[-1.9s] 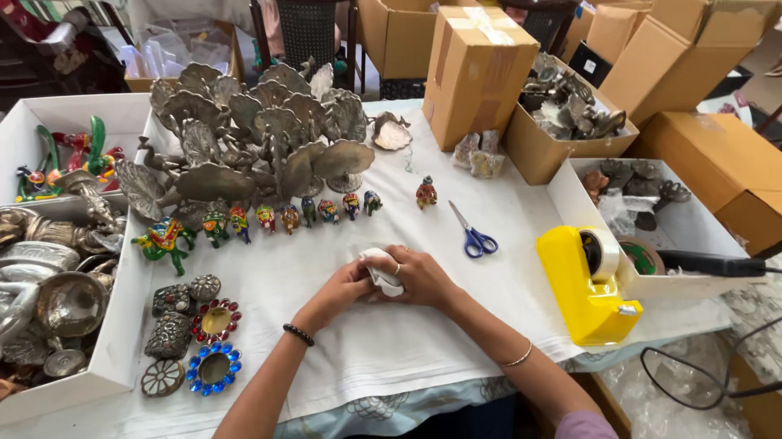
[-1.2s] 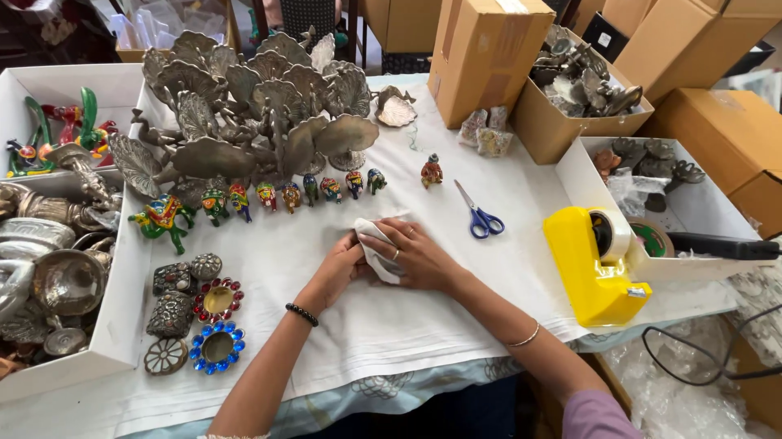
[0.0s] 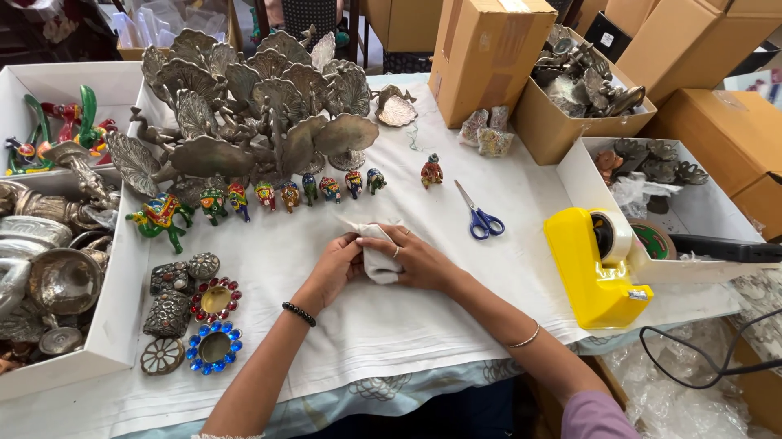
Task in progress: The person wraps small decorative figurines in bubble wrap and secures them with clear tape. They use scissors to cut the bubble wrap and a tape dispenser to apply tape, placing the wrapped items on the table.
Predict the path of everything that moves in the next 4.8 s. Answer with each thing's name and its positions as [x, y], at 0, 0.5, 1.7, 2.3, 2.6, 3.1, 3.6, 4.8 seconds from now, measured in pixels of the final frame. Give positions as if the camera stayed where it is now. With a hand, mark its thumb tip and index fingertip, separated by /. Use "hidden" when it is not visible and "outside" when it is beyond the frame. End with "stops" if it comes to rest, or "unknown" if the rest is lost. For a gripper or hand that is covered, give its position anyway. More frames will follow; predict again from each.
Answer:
white wiping cloth: [379, 254] [392, 244] [381, 256] [366, 223] [372, 239] [393, 237] [379, 236] [393, 241]
small white painted figurine: hidden hidden hidden hidden hidden [390, 250] hidden [374, 241]
left hand: [361, 238]/[374, 237] [371, 234]/[383, 247] [384, 269]/[385, 245] [375, 251]/[368, 234] [377, 255]/[371, 230] [385, 254]/[372, 226] [387, 254]/[360, 233] [380, 255]/[366, 223]
right hand: [382, 279]/[362, 241] [382, 265]/[397, 239] [387, 248]/[380, 234] [397, 238]/[386, 217] [382, 254]/[368, 231] [399, 239]/[397, 229] [384, 261]/[374, 223] [393, 249]/[390, 234]

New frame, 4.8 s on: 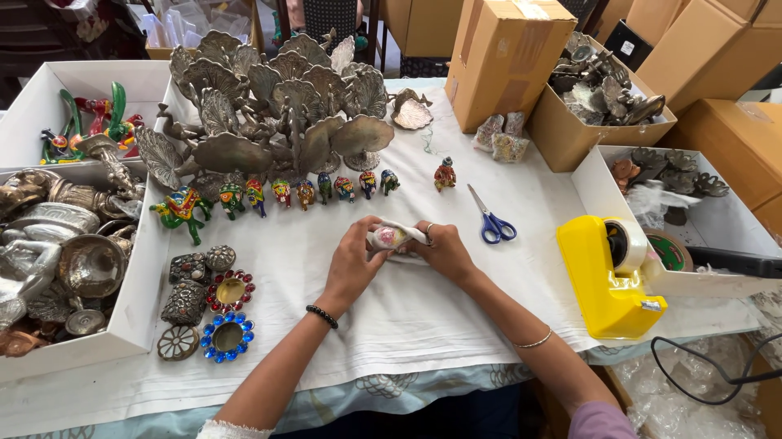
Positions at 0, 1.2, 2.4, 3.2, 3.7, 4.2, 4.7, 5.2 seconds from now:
white wiping cloth: [404, 239] [405, 243] [388, 236] [402, 249] [419, 238] [404, 240] [407, 249] [414, 246]
small white painted figurine: [386, 238] [402, 254] hidden [393, 244] [380, 236] [392, 236] stops
left hand: [391, 253]/[378, 220] [394, 247]/[386, 235] [381, 238]/[386, 253] [387, 239]/[395, 230] [362, 220]/[373, 220] [386, 237]/[394, 227] [379, 230]/[387, 235] [376, 235]/[385, 261]
right hand: [404, 247]/[402, 232] [396, 251]/[423, 249] [388, 277]/[380, 231] [395, 265]/[422, 260] [406, 237]/[423, 224] [399, 248]/[405, 232] [416, 227]/[421, 243] [405, 242]/[403, 225]

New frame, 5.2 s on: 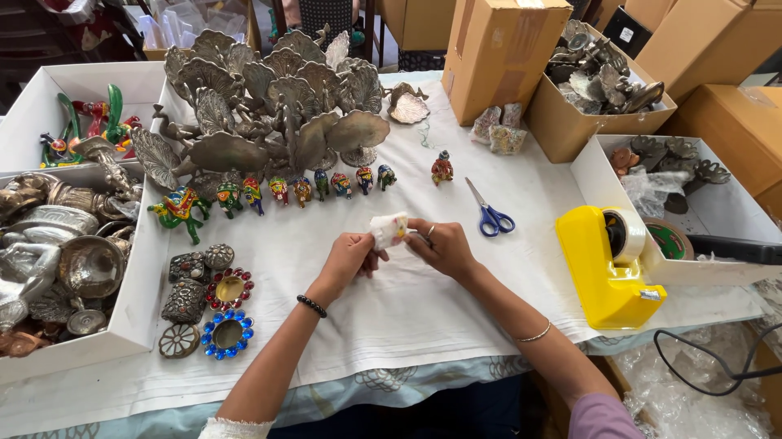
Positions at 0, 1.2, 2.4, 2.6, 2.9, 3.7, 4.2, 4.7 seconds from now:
white wiping cloth: [412, 243] [496, 168] [538, 189] stops
small white painted figurine: [389, 230] [478, 149] [517, 152] stops
clear bubble wrap sheet: [650, 190] [650, 190] [650, 190] [639, 183] [653, 166] [395, 230] [393, 250] [385, 244]
left hand: [374, 233]/[383, 258] [383, 233]/[385, 218] [386, 241]/[395, 235] [386, 241]/[396, 235] [386, 242]/[396, 236] [356, 217]/[365, 197] [359, 227]/[360, 221] [374, 227]/[344, 190]
right hand: [402, 240]/[400, 222] [479, 161]/[490, 155] [582, 163]/[600, 153] [656, 179]/[657, 163] [662, 154]/[674, 140] [399, 228]/[409, 207] [410, 227]/[423, 206] [416, 217]/[422, 217]

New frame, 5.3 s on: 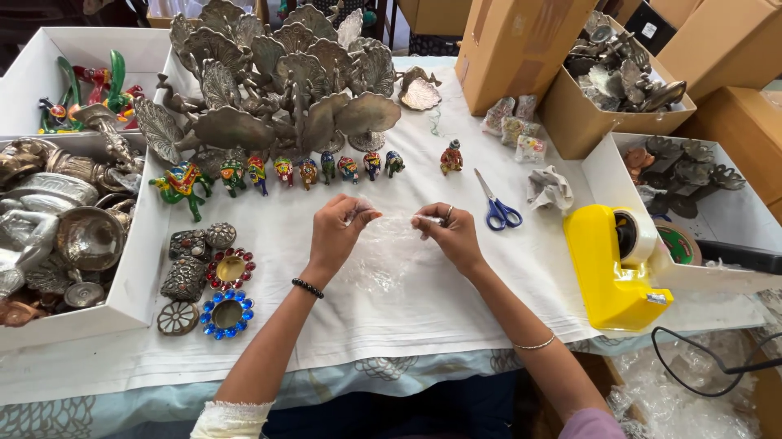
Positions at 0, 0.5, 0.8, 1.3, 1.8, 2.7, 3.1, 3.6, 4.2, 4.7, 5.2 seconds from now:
clear bubble wrap sheet: [386, 252] [392, 254] [391, 252] [394, 270] [396, 270] [382, 231] [382, 230] [406, 233] [395, 267] stops
left hand: [378, 213]/[369, 210] [372, 206]/[363, 204] [362, 199]/[353, 201] [387, 225]/[384, 220] [388, 226]/[384, 221] [379, 219]/[373, 215] [377, 216]/[369, 213] [390, 228]/[386, 223] [381, 212]/[368, 193] [391, 224]/[384, 217] [399, 232]/[391, 226]
right hand: [413, 222]/[416, 219] [422, 208]/[422, 209] [429, 203]/[427, 205] [409, 229]/[412, 217] [409, 230]/[414, 224] [443, 202]/[429, 206] [436, 209]/[426, 226] [439, 214]/[430, 243] [411, 243]/[426, 256] [403, 231]/[414, 217] [427, 204]/[430, 206]

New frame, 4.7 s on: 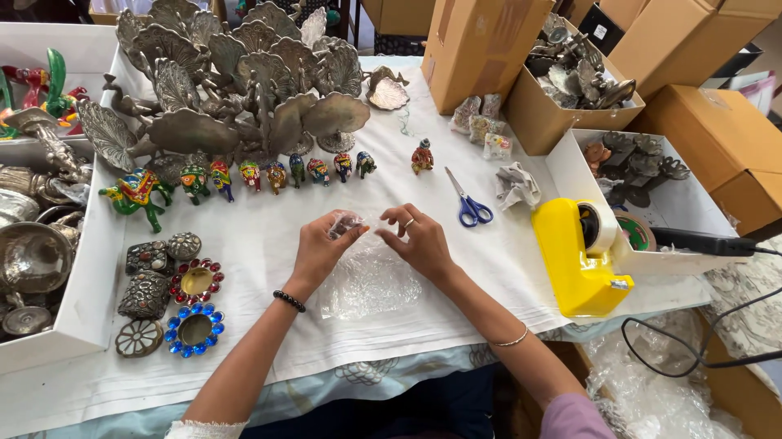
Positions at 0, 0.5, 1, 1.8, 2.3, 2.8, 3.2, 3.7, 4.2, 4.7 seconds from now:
clear bubble wrap sheet: [370, 274] [375, 273] [383, 273] [385, 274] [382, 274] [377, 285] [379, 286] [376, 287] [379, 290] [376, 260]
scrap of clear tape: hidden hidden hidden hidden hidden hidden hidden [384, 232] [499, 179] [678, 241]
left hand: [364, 229]/[357, 222] [372, 236]/[365, 230] [375, 248]/[376, 247] [376, 252]/[379, 254] [362, 230]/[355, 215] [381, 245]/[379, 225] [378, 242]/[378, 237] [377, 241]/[375, 236] [393, 266]/[387, 265] [377, 259]/[383, 259]
right hand: [377, 235]/[387, 220] [400, 207]/[403, 209] [406, 211]/[410, 217] [408, 206]/[411, 212] [402, 210]/[406, 211] [382, 236]/[384, 228] [382, 237]/[383, 231] [387, 222]/[385, 225] [514, 178]/[511, 179] [682, 252]/[692, 254]

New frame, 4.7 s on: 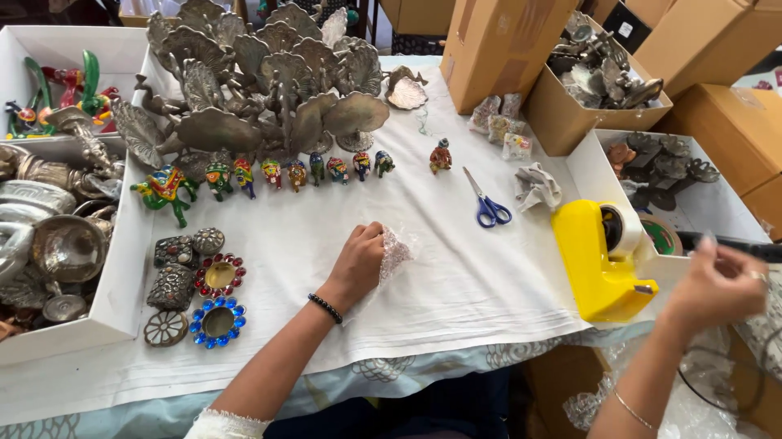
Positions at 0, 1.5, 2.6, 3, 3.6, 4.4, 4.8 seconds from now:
clear bubble wrap sheet: [391, 256] [390, 254] [371, 258] [364, 243] [382, 198] [388, 201] [379, 206]
scrap of clear tape: [701, 243] [693, 260] hidden hidden hidden hidden hidden
left hand: [392, 255]/[398, 255] [393, 256]/[394, 256] [385, 255]/[393, 244] [363, 236]/[366, 234] [318, 214]/[361, 185] [361, 207]/[345, 174] [366, 213]/[336, 174]
right hand: [705, 254]/[715, 256] [680, 276]/[701, 272] [404, 293]/[366, 257] [381, 262]/[379, 249] [441, 185]/[428, 189] [423, 193]/[436, 194] [410, 208]/[406, 185]

